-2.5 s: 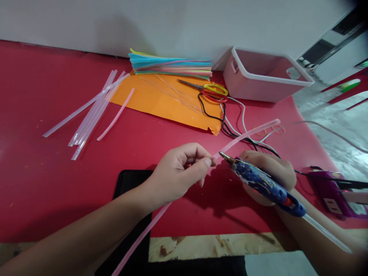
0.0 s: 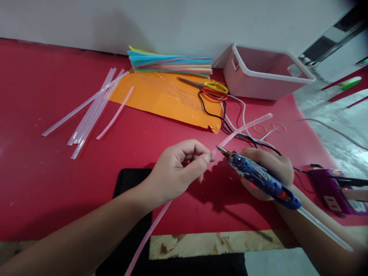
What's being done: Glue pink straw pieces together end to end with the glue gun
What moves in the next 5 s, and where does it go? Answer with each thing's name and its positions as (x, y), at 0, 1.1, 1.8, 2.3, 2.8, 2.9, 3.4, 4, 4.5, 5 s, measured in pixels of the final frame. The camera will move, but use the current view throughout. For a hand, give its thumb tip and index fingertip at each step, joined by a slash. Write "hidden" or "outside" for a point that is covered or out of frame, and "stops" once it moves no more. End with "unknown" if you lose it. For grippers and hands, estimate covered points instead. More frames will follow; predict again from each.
long pink fuzzy stem (straw piece): (214, 153) (214, 152) (215, 152) (215, 151) (214, 152) (216, 154) (218, 165) (215, 164) (214, 160) (209, 148)
blue hot glue gun: (260, 177) (258, 179) (262, 177) (264, 176) (306, 151) (321, 141) (307, 144) (308, 149) (308, 147) (279, 174)
left hand: (210, 157)/(206, 166) (208, 158)/(209, 165) (209, 156)/(209, 165) (211, 157)/(211, 165) (210, 157)/(209, 164) (209, 160)/(209, 167) (215, 168)/(216, 172) (216, 170)/(213, 174) (212, 167)/(210, 172) (210, 154)/(206, 160)

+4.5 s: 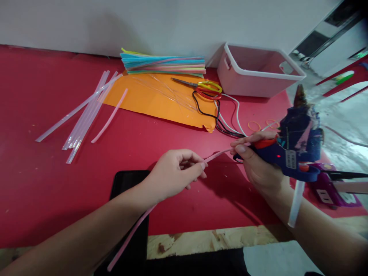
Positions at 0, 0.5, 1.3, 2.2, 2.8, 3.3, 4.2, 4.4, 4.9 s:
long pink fuzzy stem (straw piece): (208, 159) (201, 148) (200, 151) (201, 152) (201, 153) (203, 154) (200, 154) (198, 151) (203, 159)
blue hot glue gun: (296, 143) (268, 171) (244, 176) (246, 173) (247, 166) (248, 161) (228, 144) (225, 142) (216, 157)
left hand: (206, 166)/(204, 171) (203, 154)/(198, 160) (200, 157)/(201, 163) (201, 160)/(200, 164) (201, 162)/(200, 163) (201, 162)/(200, 166) (200, 161)/(196, 167) (194, 159)/(194, 165) (197, 166)/(196, 172)
right hand: (235, 147)/(247, 143) (231, 164)/(238, 164) (227, 172)/(226, 170) (228, 168)/(231, 169) (227, 163)/(230, 162) (229, 159)/(235, 160) unknown

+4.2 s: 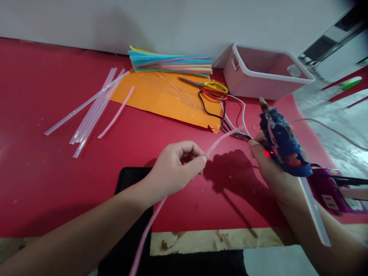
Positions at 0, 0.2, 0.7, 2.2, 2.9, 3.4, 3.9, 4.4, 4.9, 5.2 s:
long pink fuzzy stem (straw piece): (208, 153) (205, 150) (209, 158) (214, 165) (204, 144) (200, 141) (211, 156) stops
blue hot glue gun: (235, 144) (232, 142) (222, 157) (222, 157) (222, 157) (239, 165) (268, 177) (260, 179) stops
left hand: (207, 160)/(203, 166) (200, 158)/(200, 164) (203, 165)/(201, 171) (206, 174)/(204, 179) (205, 151)/(204, 158) (203, 148)/(199, 156) (213, 165)/(203, 172) (212, 166)/(201, 175) stops

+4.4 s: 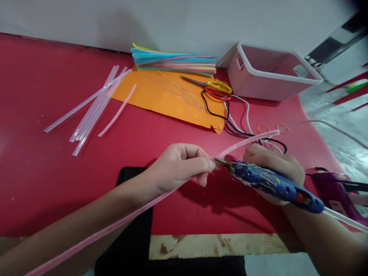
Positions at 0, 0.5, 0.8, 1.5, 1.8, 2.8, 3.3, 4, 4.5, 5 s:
left hand: (216, 167)/(204, 177) (217, 168)/(205, 177) (218, 168)/(203, 178) (217, 165)/(204, 175) (217, 165)/(205, 175) (214, 165)/(206, 173) (214, 165)/(208, 172) (213, 164)/(210, 170) stops
right hand: (247, 179)/(244, 173) (249, 180)/(245, 172) (249, 180)/(244, 172) (247, 176)/(243, 172) (245, 175)/(243, 172) (246, 172)/(243, 170) (246, 174)/(243, 169) (245, 172)/(245, 168) (243, 170)/(244, 167) (244, 168)/(244, 166)

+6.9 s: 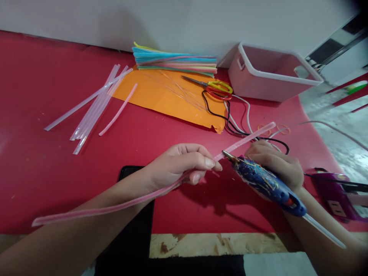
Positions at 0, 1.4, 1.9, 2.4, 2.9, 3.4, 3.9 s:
blue hot glue gun: (266, 182) (274, 177) (264, 186) stops
left hand: (215, 166)/(214, 171) (215, 160)/(208, 169) (216, 165)/(205, 175) stops
right hand: (246, 173)/(242, 167) (250, 166)/(249, 164) (249, 174)/(240, 170) (249, 174)/(240, 171) (249, 174)/(240, 171) (249, 175)/(241, 172) (248, 172)/(243, 171)

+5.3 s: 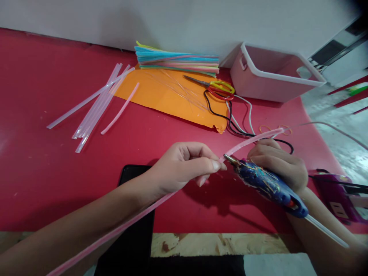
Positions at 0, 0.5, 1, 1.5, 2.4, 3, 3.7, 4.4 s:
long pink fuzzy stem (straw piece): (221, 160) (222, 159) (222, 159) (223, 158) (205, 137) (223, 163) (232, 178) (213, 157)
blue hot glue gun: (268, 185) (268, 184) (270, 182) (272, 179) (263, 144) (231, 167) stops
left hand: (221, 168)/(215, 173) (222, 167)/(217, 172) (222, 167)/(219, 172) (221, 169)/(221, 172) (205, 143)/(200, 153) (218, 169)/(218, 176) (227, 181)/(225, 190) (223, 150)/(211, 155)
right hand: (252, 173)/(245, 171) (252, 172)/(247, 170) (251, 170)/(247, 168) (252, 169)/(250, 167) (249, 153)/(253, 143) (242, 166)/(238, 154) (239, 172)/(241, 170) unknown

